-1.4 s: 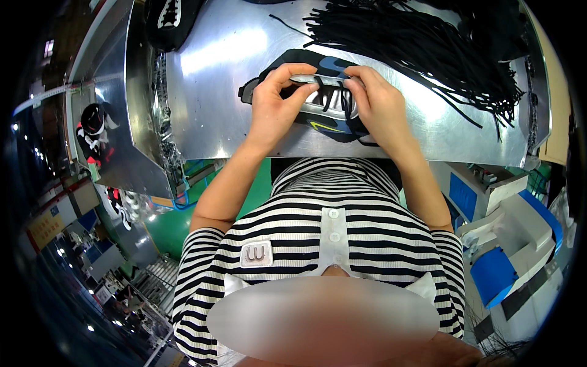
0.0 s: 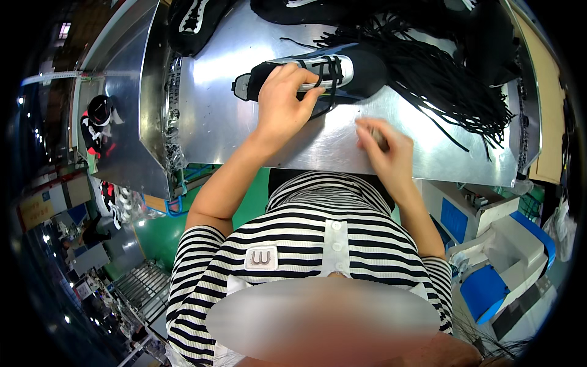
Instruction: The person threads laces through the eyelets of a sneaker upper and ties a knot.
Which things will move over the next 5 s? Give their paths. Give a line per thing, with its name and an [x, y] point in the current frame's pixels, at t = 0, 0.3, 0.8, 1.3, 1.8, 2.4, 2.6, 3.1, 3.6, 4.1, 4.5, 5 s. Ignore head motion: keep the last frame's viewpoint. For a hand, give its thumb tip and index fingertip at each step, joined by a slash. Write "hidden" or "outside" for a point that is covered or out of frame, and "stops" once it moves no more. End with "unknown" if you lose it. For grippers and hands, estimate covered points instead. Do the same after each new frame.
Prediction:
black and blue sneaker upper: [314, 75] [313, 72] [315, 101] [315, 97] [321, 100] [323, 97] [322, 99] [327, 109] [325, 109] [316, 110] [311, 110] [315, 106]
black shoelace: [332, 90] [334, 103] [341, 95] [336, 95] [341, 107] [348, 127] [340, 123] [352, 107] [344, 107] [337, 114] stops
small lacing hook tool: [378, 139] [347, 150] [366, 86] [359, 116] [356, 124] [401, 93] [422, 80] [486, 40] [424, 75] [355, 89] [360, 100] [360, 99]
left hand: [320, 92]/[314, 83] [316, 93]/[311, 84] [329, 110]/[325, 97] [330, 113]/[322, 101] [333, 118]/[326, 110] [328, 122]/[329, 117] [324, 117]/[328, 112] [329, 123]/[331, 116] [336, 123]/[332, 88] [331, 98]/[324, 90] [331, 109]/[322, 92] [327, 109]/[324, 92]
right hand: [354, 134]/[355, 124] [329, 155]/[330, 152] [344, 80]/[345, 73] [351, 116]/[355, 113] [347, 121]/[351, 121] [356, 114]/[352, 99] [345, 113]/[343, 105] [466, 26]/[468, 11] [404, 72]/[401, 56] [338, 93]/[338, 88] [347, 109]/[352, 94] [346, 112]/[349, 101]

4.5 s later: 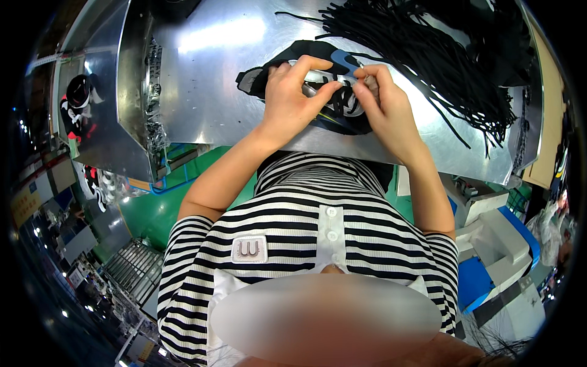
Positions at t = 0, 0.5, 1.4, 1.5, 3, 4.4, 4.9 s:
black and blue sneaker upper: [312, 88] [316, 84] [321, 82] [320, 84] [333, 68] [327, 76] [324, 75]
black shoelace: [339, 95] [341, 96] [337, 83] [336, 83] [324, 81] [342, 76] [341, 73]
small lacing hook tool: [369, 82] [367, 80] [365, 78] [364, 76] hidden [356, 106] [355, 107]
left hand: [333, 88]/[325, 69] [330, 88]/[327, 69] [324, 74]/[316, 45] [325, 80]/[317, 49] [316, 35]/[321, 33] [322, 90]/[316, 77] [321, 90]/[314, 80]
right hand: [353, 90]/[359, 74] [351, 94]/[356, 82] [353, 77]/[356, 66] [354, 73]/[357, 64] [321, 149]/[309, 136] [341, 103]/[349, 96] [343, 107]/[345, 102]

